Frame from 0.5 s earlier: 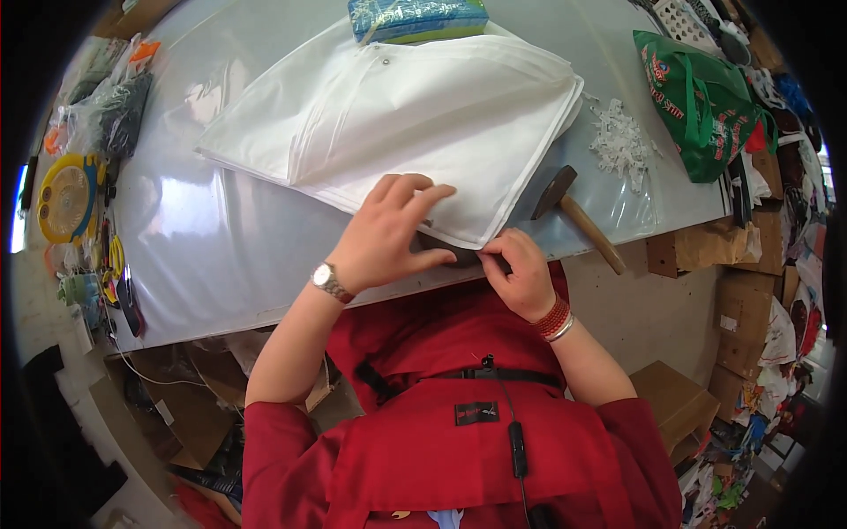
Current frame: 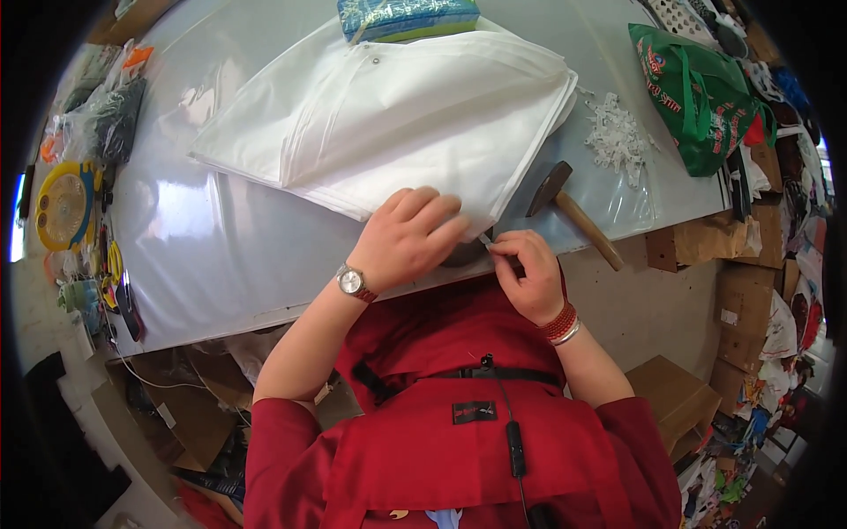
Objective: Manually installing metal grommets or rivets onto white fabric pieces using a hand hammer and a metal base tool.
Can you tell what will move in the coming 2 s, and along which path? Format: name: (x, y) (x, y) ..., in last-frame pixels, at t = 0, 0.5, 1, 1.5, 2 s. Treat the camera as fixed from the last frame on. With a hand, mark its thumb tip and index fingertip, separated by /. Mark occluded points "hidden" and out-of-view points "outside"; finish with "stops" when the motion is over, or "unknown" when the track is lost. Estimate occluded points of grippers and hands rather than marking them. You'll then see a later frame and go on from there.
small metal grommet: (487, 242) (497, 243) (472, 244) (467, 243) (462, 242)
left hand: (452, 231)/(464, 214) (440, 233)/(453, 207) (428, 252)/(458, 238) (431, 255)/(460, 239) (429, 256)/(453, 240)
right hand: (499, 256)/(497, 249) (506, 249)/(506, 245) (482, 263)/(475, 253) (481, 260)/(471, 249) (469, 233)/(472, 226)

